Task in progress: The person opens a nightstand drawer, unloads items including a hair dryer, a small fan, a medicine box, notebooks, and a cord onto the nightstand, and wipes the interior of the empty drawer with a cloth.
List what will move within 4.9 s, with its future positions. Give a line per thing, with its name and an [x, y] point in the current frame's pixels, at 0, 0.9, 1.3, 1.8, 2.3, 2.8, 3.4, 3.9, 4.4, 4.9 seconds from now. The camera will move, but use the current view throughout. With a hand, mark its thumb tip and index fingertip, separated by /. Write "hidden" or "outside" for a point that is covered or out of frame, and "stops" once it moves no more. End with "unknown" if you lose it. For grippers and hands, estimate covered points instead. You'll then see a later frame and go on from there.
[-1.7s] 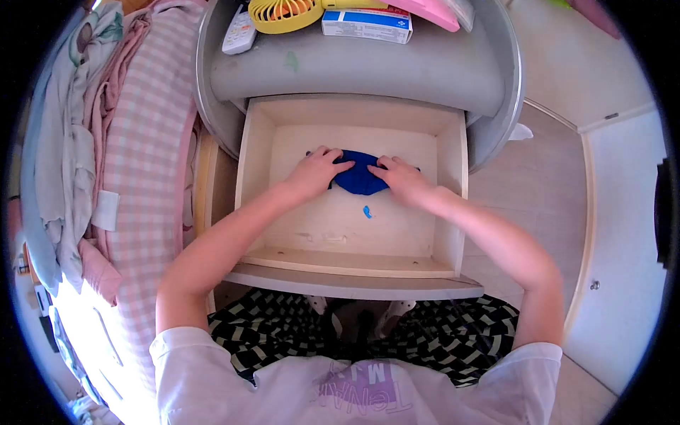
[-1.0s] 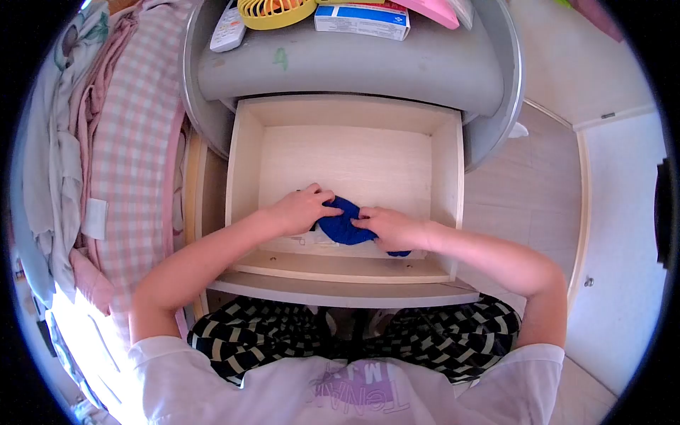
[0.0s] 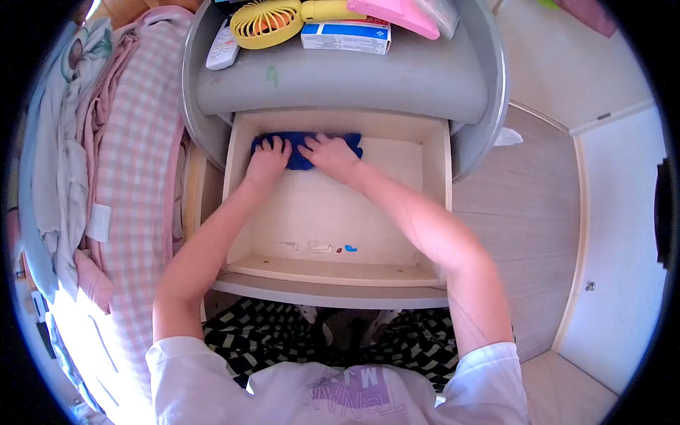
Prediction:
blue cloth: [302, 150] [380, 167] [384, 187] [369, 208] stops
small light-blue scrap: [351, 249] [351, 249] [351, 249] [351, 249] hidden hidden hidden hidden hidden [512, 178]
small cream paper strip: [320, 249] [320, 249] [320, 249] [320, 249] [320, 249] [320, 249] [320, 252] [321, 244] [373, 201] [508, 175]
left hand: [277, 157]/[283, 140] [362, 175]/[376, 157] [364, 188]/[383, 179] [345, 200]/[366, 193] [312, 249]/[312, 233] [310, 252]/[309, 241] [309, 253]/[305, 247] [326, 241]/[321, 240] [368, 196]/[366, 190] [386, 201]/[385, 194]
right hand: [317, 159]/[304, 148] [400, 184]/[389, 164] [400, 216]/[392, 193] [379, 248]/[379, 213] [349, 248]/[350, 241] [342, 253]/[342, 249] [336, 252]/[336, 247] [331, 238]/[333, 231] [373, 192]/[371, 189] [512, 168]/[515, 162]

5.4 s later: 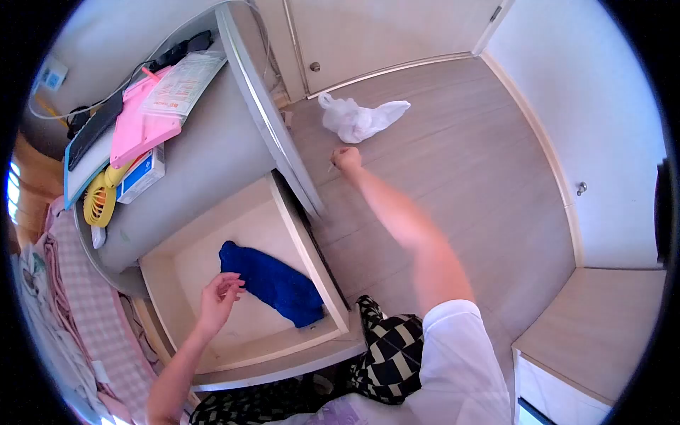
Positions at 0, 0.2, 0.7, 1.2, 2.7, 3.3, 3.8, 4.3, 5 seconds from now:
blue cloth: [273, 283] [273, 283] [273, 283] [273, 283] [273, 283] [273, 283] [273, 283] [272, 275] [243, 280]
small light-blue scrap: [344, 178] [338, 177] [327, 177] hidden hidden hidden hidden hidden hidden
left hand: [236, 284]/[238, 276] [238, 284]/[241, 276] [239, 280]/[242, 273] [236, 284]/[245, 260] [201, 285]/[204, 280] [205, 287]/[207, 281] [207, 286]/[210, 274] [241, 284]/[248, 263] [208, 283]/[213, 271]
right hand: [334, 152]/[335, 153] [333, 161]/[336, 161] [341, 158]/[342, 159] [280, 246]/[272, 243] [228, 327]/[227, 325] [230, 324]/[228, 321] [217, 303]/[217, 292] [270, 250]/[261, 240] [246, 287]/[224, 267]

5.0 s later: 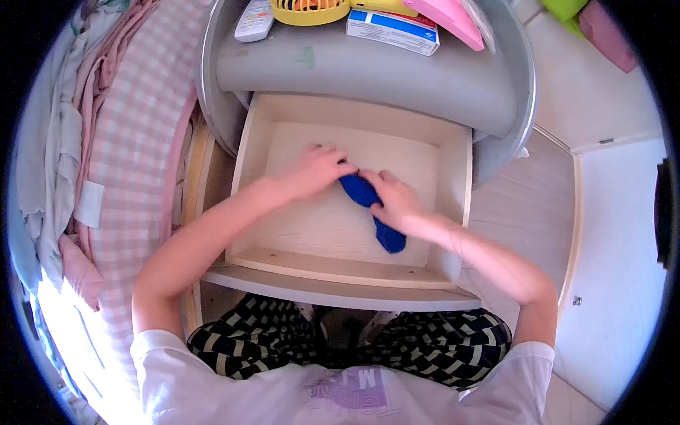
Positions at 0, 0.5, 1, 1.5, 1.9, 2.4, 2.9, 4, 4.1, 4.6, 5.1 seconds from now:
blue cloth: [367, 198] [336, 181] [335, 182] [336, 184] [321, 176] [306, 197] [302, 234] [390, 258] [391, 255] [385, 170] [377, 211]
left hand: [331, 176]/[349, 169] [310, 170]/[321, 166] [309, 178]/[321, 168] [291, 163]/[322, 144] [289, 161]/[313, 145] [275, 194]/[282, 186] [275, 255]/[274, 239] [370, 265]/[376, 256] [375, 256]/[381, 248] [363, 171]/[369, 158] [356, 213]/[366, 205]
right hand: [376, 206]/[364, 173] [410, 183]/[413, 180] [410, 186]/[408, 182] [503, 213]/[499, 208] [335, 197]/[327, 163] [323, 215]/[304, 194] [326, 246]/[302, 242] [416, 262]/[405, 262] [420, 258]/[407, 258] [409, 182]/[394, 169] [407, 225]/[385, 205]

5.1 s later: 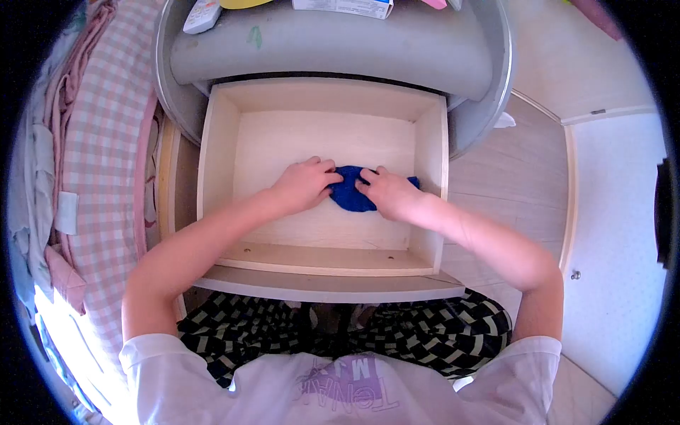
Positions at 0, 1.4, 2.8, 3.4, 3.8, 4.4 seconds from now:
blue cloth: [352, 188] [368, 140] [375, 201] [315, 197] [284, 192] [244, 189]
left hand: [328, 192]/[337, 183] [341, 137]/[357, 131] [364, 192]/[376, 194] [315, 181]/[323, 186] [289, 178]/[295, 179] [250, 166]/[259, 168]
right hand: [383, 200]/[359, 181] [397, 150]/[389, 127] [390, 230]/[387, 206] [319, 231]/[325, 204] [281, 227]/[291, 195] [242, 208]/[250, 178]

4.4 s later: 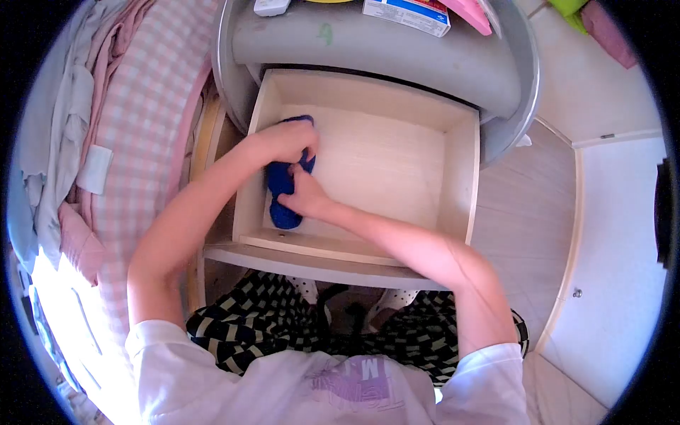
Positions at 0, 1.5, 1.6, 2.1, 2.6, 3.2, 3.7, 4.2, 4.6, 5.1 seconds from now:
blue cloth: [284, 178] [279, 222] [279, 223] [303, 230] [334, 243] [409, 260] [447, 265] [385, 259] [324, 252] [270, 245]
left hand: [292, 156]/[302, 160] [274, 205]/[274, 205] [273, 210]/[273, 208] [270, 224]/[278, 219] [297, 236]/[307, 231] [384, 260]/[394, 248] [424, 266]/[434, 253] [365, 264]/[378, 250] [307, 254]/[325, 242] [251, 247]/[266, 231]
right hand: [279, 197]/[289, 168] [298, 230]/[277, 220] [300, 229]/[276, 222] [321, 237]/[289, 231] [362, 249]/[322, 245] [438, 264]/[405, 258] [477, 271]/[453, 262] [407, 270]/[395, 257] [346, 261]/[333, 247] [290, 253]/[280, 242]

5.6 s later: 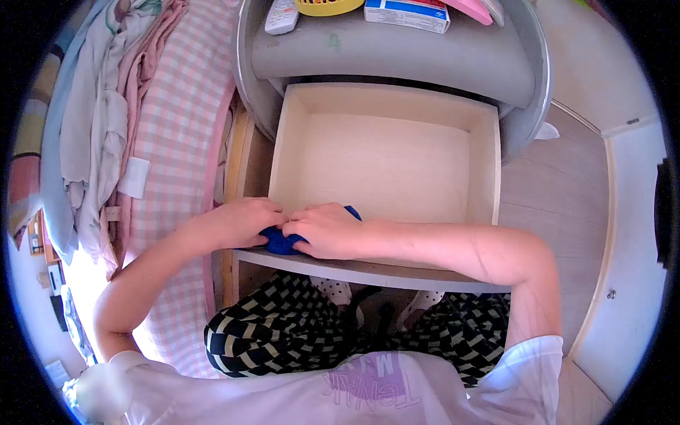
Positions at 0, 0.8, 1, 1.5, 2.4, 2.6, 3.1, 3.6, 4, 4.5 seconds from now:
blue cloth: [282, 239] [322, 246] [355, 250] [504, 152] [498, 144] [500, 150] [503, 160] [500, 170] [498, 184] [495, 204]
left hand: [263, 241]/[277, 228] [303, 249]/[314, 238] [334, 254]/[349, 240] [474, 155]/[487, 141] [479, 143]/[499, 128] [481, 150]/[500, 135] unknown
right hand: [298, 246]/[293, 239] [344, 257]/[334, 243] [380, 260]/[368, 247] [520, 178]/[517, 158] [503, 168]/[508, 147] [503, 174]/[508, 153] [501, 186]/[508, 162] [500, 195]/[508, 172] [498, 211]/[507, 187] [494, 230]/[504, 205]

